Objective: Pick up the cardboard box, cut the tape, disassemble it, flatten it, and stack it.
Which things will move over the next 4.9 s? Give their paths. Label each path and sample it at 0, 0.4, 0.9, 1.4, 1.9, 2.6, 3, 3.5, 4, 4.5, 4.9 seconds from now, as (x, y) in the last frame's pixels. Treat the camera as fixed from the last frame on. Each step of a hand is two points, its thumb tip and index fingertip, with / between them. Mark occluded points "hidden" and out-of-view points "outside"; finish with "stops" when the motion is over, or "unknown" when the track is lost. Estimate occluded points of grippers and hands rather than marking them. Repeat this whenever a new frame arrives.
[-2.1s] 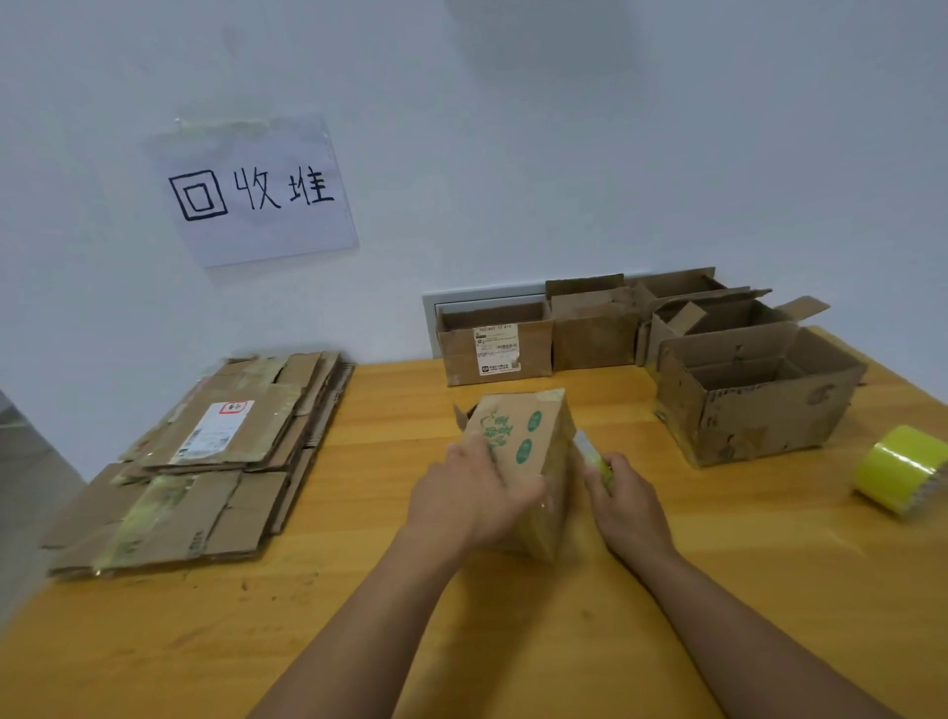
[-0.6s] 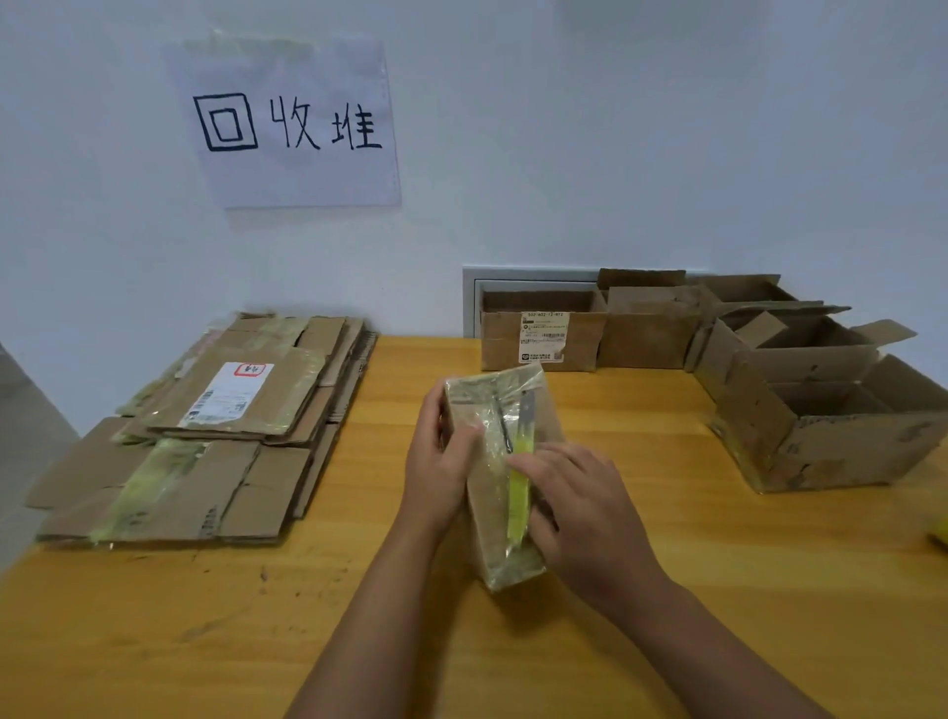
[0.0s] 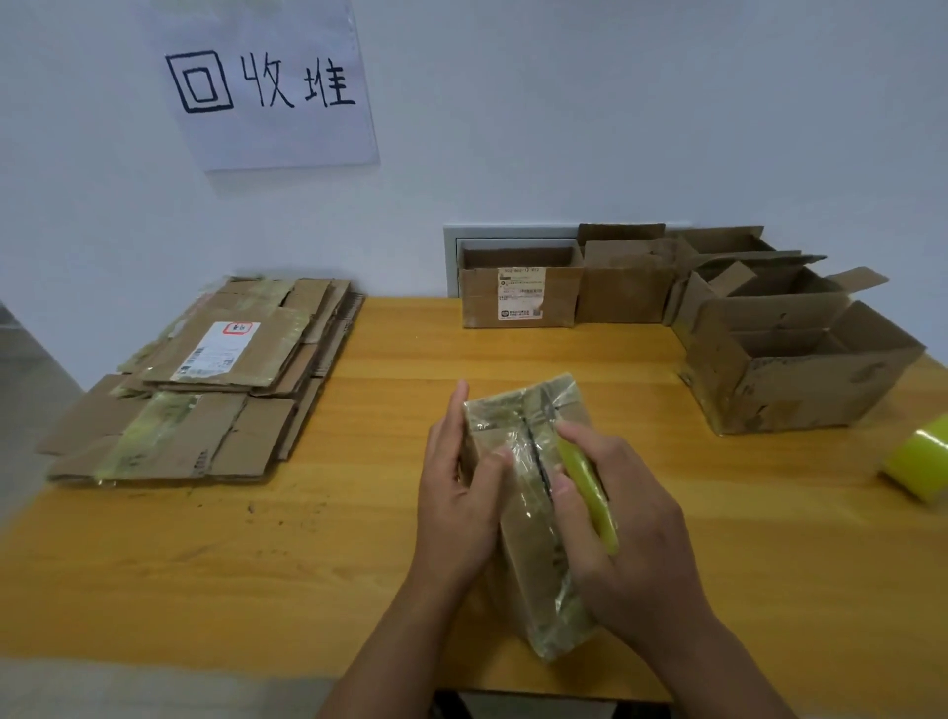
small cardboard box with green print: (533, 511) (546, 524) (540, 526) (544, 527) (534, 515) (509, 500) (510, 495) (514, 489) stops
yellow utility knife: (581, 482) (573, 488) (564, 481) (558, 466) (567, 498) (540, 483) (558, 488) (582, 457) (590, 461) (595, 468) (609, 482)
left hand: (504, 448)/(466, 376) (520, 470)/(485, 389) (516, 468)/(476, 391) (521, 469)/(480, 390) (515, 464)/(462, 383) (491, 464)/(482, 420) (553, 578)/(503, 484) (564, 557)/(510, 490) stops
right hand: (562, 477)/(554, 421) (557, 494)/(555, 434) (555, 493)/(553, 431) (559, 496)/(555, 438) (553, 498)/(543, 445) (528, 485)/(522, 452) (540, 487)/(527, 475) (554, 458)/(562, 479) (559, 463)/(565, 490) (563, 466)/(589, 512) (577, 478)/(581, 502)

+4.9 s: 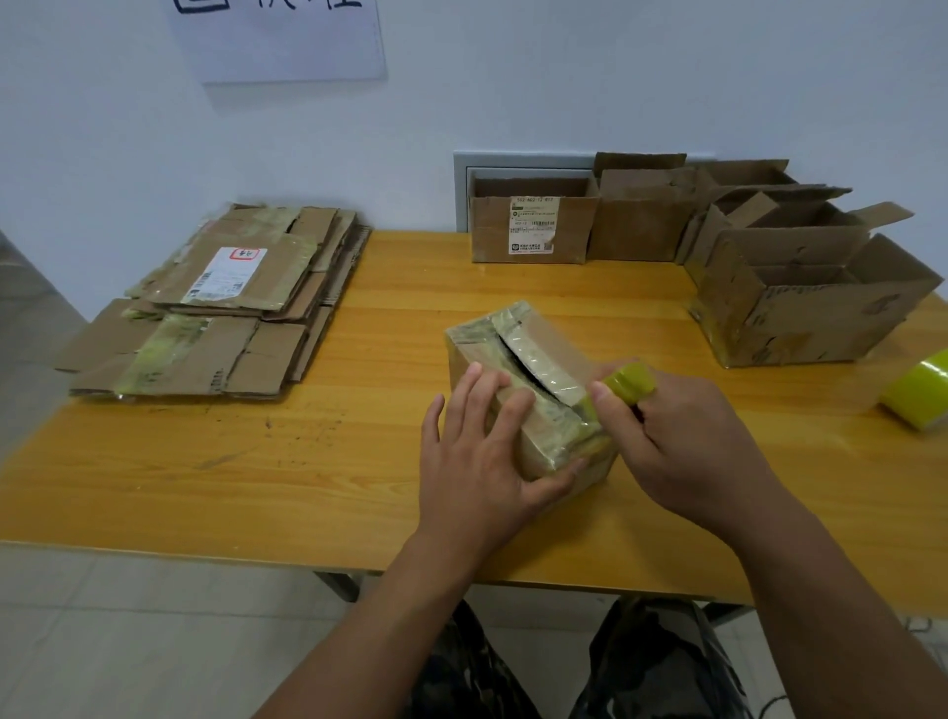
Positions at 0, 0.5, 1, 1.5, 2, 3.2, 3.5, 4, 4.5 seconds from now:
yellow utility knife: (622, 388) (654, 405) (651, 404) (653, 366) (687, 396) (710, 428) (703, 403) (651, 425) (686, 408)
left hand: (577, 456)/(523, 405) (573, 442)/(537, 394) (569, 422)/(553, 398) (621, 459)/(579, 378) (631, 449)/(580, 376) (634, 447)/(587, 370) (618, 380)/(588, 381) (561, 383)/(584, 333) (571, 349)/(580, 333)
right hand: (592, 384)/(593, 410) (643, 406)/(640, 372) (642, 404)/(642, 358) (644, 362)/(636, 336) (687, 384)/(663, 375) (707, 417)/(690, 412) (710, 403)/(708, 356) (637, 428)/(635, 373) (668, 413)/(664, 391)

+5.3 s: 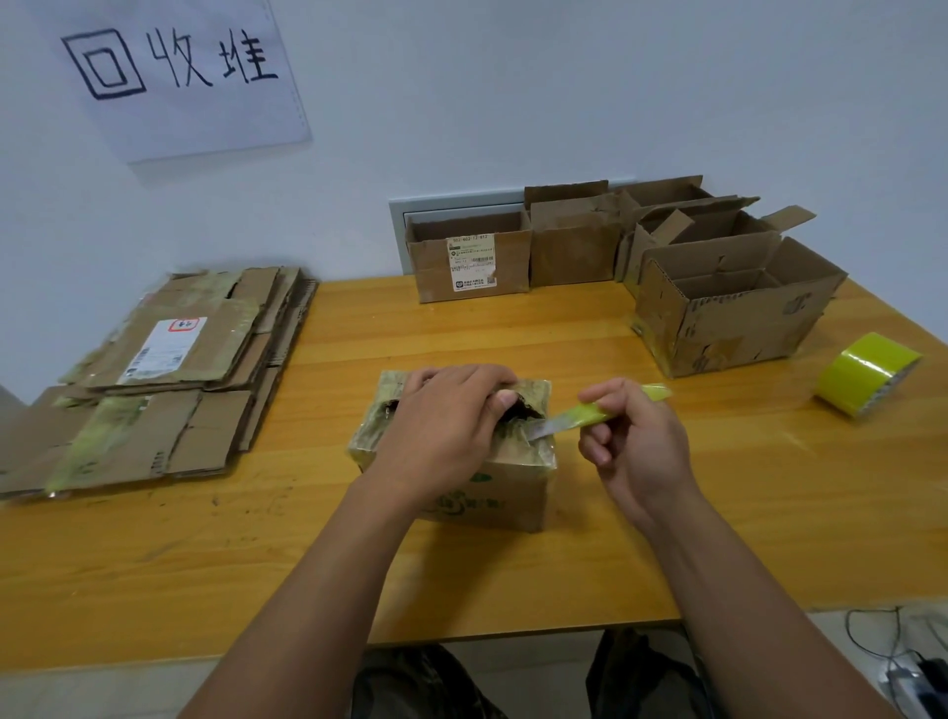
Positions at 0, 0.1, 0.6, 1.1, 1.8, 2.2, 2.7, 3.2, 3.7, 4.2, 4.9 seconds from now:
small cardboard box with green print: (458, 448) (456, 447) (458, 447) (459, 447) (481, 440) (431, 459) (419, 406) stops
yellow utility knife: (598, 411) (596, 401) (585, 385) (582, 376) (589, 415) (573, 449) (523, 425) (528, 401) (517, 404) (537, 393) (554, 394)
left hand: (508, 386)/(514, 377) (507, 385)/(515, 379) (507, 382)/(516, 381) (504, 367)/(513, 382) (490, 405)/(438, 377) (488, 451)/(438, 391) (480, 434)/(488, 366) (468, 443)/(478, 381) (469, 444)/(464, 383) (484, 401)/(476, 374) (465, 380)/(477, 343)
right hand: (601, 402)/(587, 404) (597, 395)/(586, 393) (585, 369)/(564, 354) (576, 359)/(561, 351) (583, 409)/(546, 386) (553, 442)/(553, 400) (489, 441)/(486, 403) (538, 421)/(524, 397) (529, 416)/(522, 406) (536, 404)/(535, 373) (551, 396)/(545, 374)

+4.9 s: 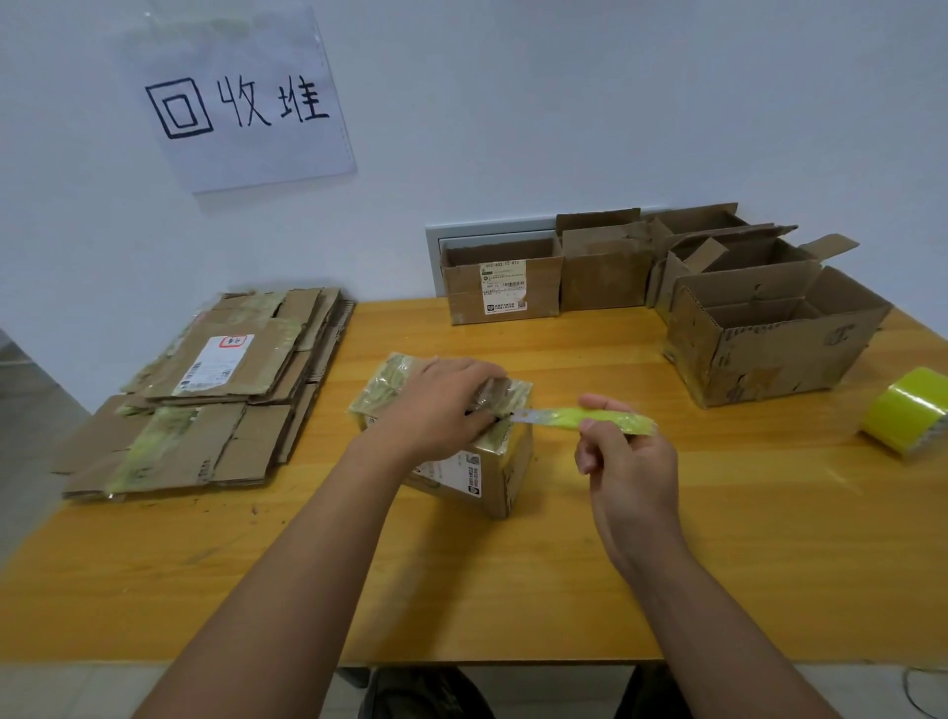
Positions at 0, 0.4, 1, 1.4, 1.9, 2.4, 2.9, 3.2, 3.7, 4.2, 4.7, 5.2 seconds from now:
small cardboard box with green print: (447, 433) (444, 433) (443, 434) (444, 431) (441, 419) (435, 430) (430, 417) (422, 420) (433, 418) (468, 378) (410, 414) (436, 409)
yellow utility knife: (584, 421) (568, 404) (583, 354) (588, 380) (564, 442) (531, 483) stops
left hand: (495, 403)/(508, 368) (487, 387)/(503, 371) (491, 377)/(504, 372) (489, 370)/(473, 348) (484, 383)/(473, 328) (477, 387)/(482, 364) (388, 400)/(355, 399) (382, 415)/(352, 402) (407, 460)/(351, 355) (427, 429)/(366, 374) (379, 401)/(324, 392) (399, 426)/(322, 371)
right hand: (581, 422)/(575, 400) (575, 399)/(556, 394) (591, 345)/(577, 350) (570, 372)/(569, 346) (554, 448)/(561, 420) (518, 386)/(532, 379) (486, 402)/(508, 370) (486, 398)/(498, 356) (492, 449)/(530, 338) (524, 363)/(518, 324) (473, 395)/(481, 385) (487, 346)/(510, 404)

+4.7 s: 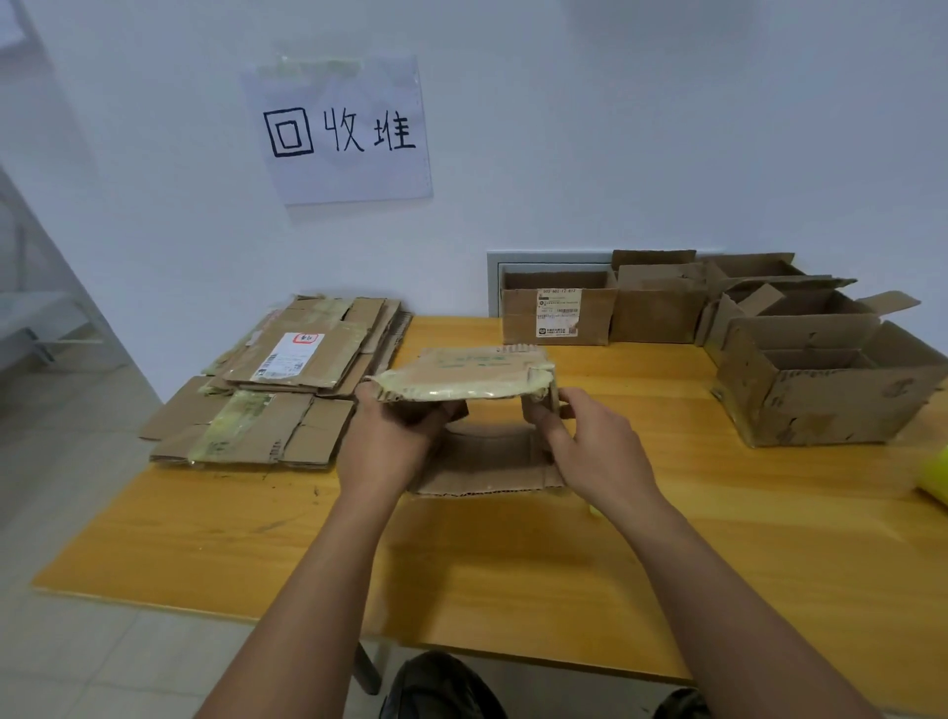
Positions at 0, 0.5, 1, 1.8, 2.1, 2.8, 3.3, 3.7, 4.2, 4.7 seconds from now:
small cardboard box with green print: (474, 418) (501, 415) (507, 411) (479, 455) (479, 449) (491, 418) (480, 402) (463, 409) (470, 445) (468, 447)
left hand: (448, 403)/(395, 391) (465, 427)/(399, 370) (455, 412)/(424, 342) (451, 429)/(402, 382) (427, 410)/(409, 379) (449, 387)/(470, 421) (390, 398)/(384, 361) (361, 433)/(397, 421) (391, 471)/(371, 433) (460, 445)/(451, 414)
right hand: (537, 405)/(542, 398) (557, 361)/(570, 418) (583, 352)/(588, 412) (525, 405)/(544, 447) (533, 385)/(547, 427) (512, 441)/(588, 367) (567, 427)/(565, 378) (556, 447)/(526, 412) (527, 479)/(507, 462) (509, 489)/(503, 477)

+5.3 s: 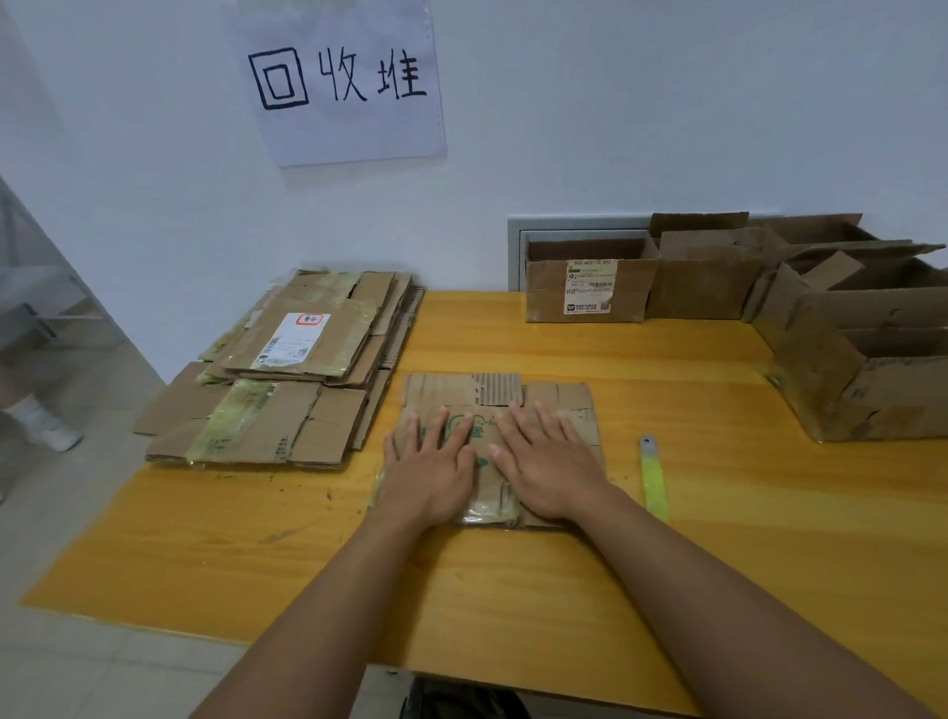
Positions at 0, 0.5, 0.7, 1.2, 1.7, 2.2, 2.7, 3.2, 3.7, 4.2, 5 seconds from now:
small cardboard box with green print: (495, 451) (495, 452) (500, 453) (496, 452) (493, 452) (498, 447) (490, 351) (355, 361) (287, 320) (303, 316) (310, 314)
left hand: (470, 443)/(469, 410) (481, 424)/(477, 390) (486, 424)/(477, 390) (474, 435)/(461, 403) (495, 455)/(455, 411) (490, 455)/(459, 410) (464, 422)/(376, 396) (293, 433)/(253, 380) (243, 369)/(235, 328) (271, 346)/(266, 343) (324, 353)/(319, 338)
right hand: (490, 447)/(500, 407) (486, 455)/(497, 412) (511, 424)/(525, 386) (518, 427)/(531, 391) (540, 420)/(544, 413) (581, 415)/(582, 403) (585, 360)/(604, 332) (458, 408)/(477, 357) (351, 376)/(358, 337) (347, 374)/(353, 336) (442, 417)/(437, 377)

